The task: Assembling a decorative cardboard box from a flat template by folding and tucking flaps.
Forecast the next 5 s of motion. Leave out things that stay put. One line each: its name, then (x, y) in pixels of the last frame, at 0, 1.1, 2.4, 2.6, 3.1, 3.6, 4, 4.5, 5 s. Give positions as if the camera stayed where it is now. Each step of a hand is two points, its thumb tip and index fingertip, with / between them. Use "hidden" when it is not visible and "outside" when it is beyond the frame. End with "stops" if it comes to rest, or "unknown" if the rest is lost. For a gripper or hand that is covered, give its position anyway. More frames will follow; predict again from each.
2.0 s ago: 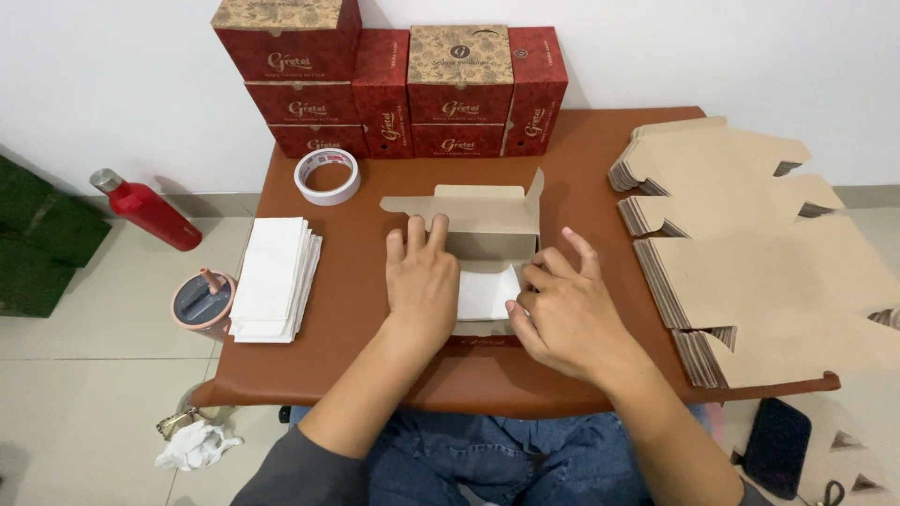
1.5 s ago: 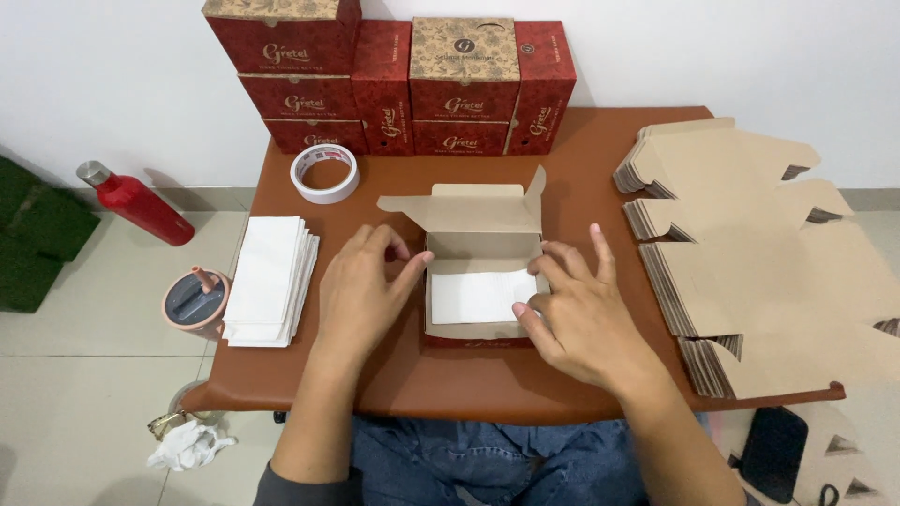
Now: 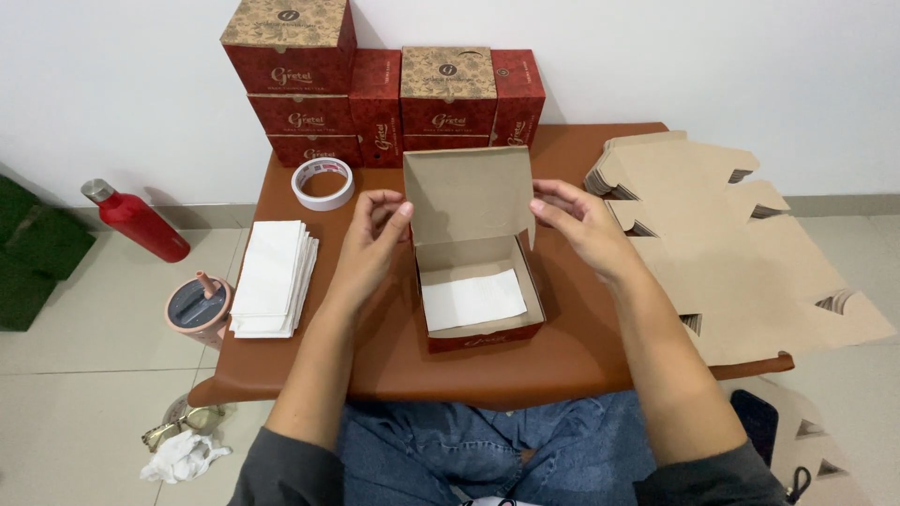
red cardboard box with floral tan lid: (475, 260) (479, 291) (483, 291) (479, 287) (467, 274) (460, 277) (460, 278) (468, 260) (471, 255)
left hand: (409, 207)/(401, 198) (426, 304)/(416, 260) (441, 330)/(447, 297) (430, 320)/(438, 293) (407, 298)/(369, 260) (501, 352)/(391, 269) (497, 348)/(388, 268) (470, 327)/(443, 303) (474, 308)/(459, 319)
right hand: (535, 205)/(530, 182) (534, 294)/(526, 248) (539, 326)/(532, 286) (552, 311)/(534, 277) (532, 286)/(515, 264) (504, 307)/(490, 279) (525, 286)/(506, 280) (520, 284)/(511, 279) (507, 280)/(501, 280)

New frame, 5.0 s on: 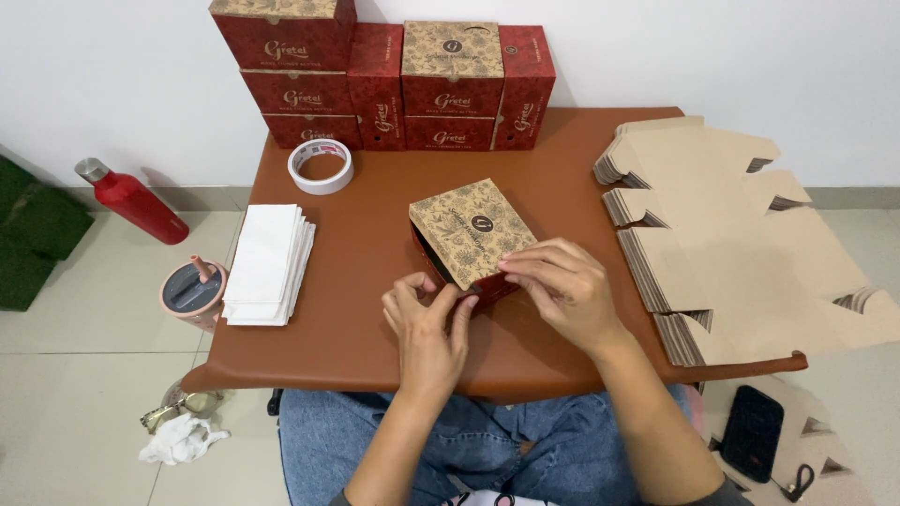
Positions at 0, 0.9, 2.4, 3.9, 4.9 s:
red cardboard box with floral tan lid: (474, 243) (477, 252) (474, 264) (486, 239) (501, 263)
left hand: (475, 297)/(460, 308) (411, 250)/(404, 197) (428, 297)/(402, 237) (491, 297)/(479, 287) (502, 369)/(526, 340)
right hand: (511, 270)/(503, 270) (495, 308)/(502, 265) (516, 314)/(511, 284) (531, 263)/(523, 267) (555, 290)/(545, 269)

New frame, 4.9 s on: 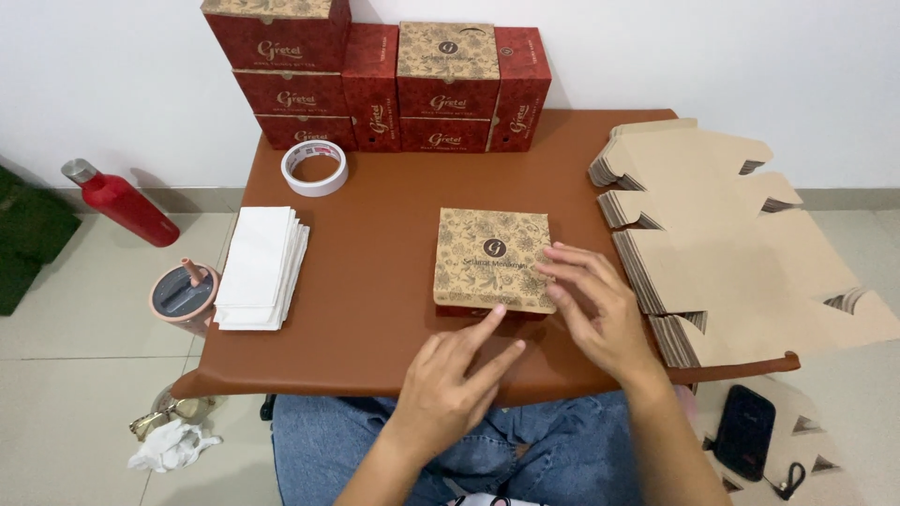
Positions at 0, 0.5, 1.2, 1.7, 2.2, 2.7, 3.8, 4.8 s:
left hand: (496, 371)/(519, 342) (461, 299)/(457, 271) (454, 297)/(454, 275) (459, 299)/(460, 281) (464, 307)/(456, 281) (459, 289)/(462, 284) (507, 317)/(506, 321) (454, 301)/(455, 292)

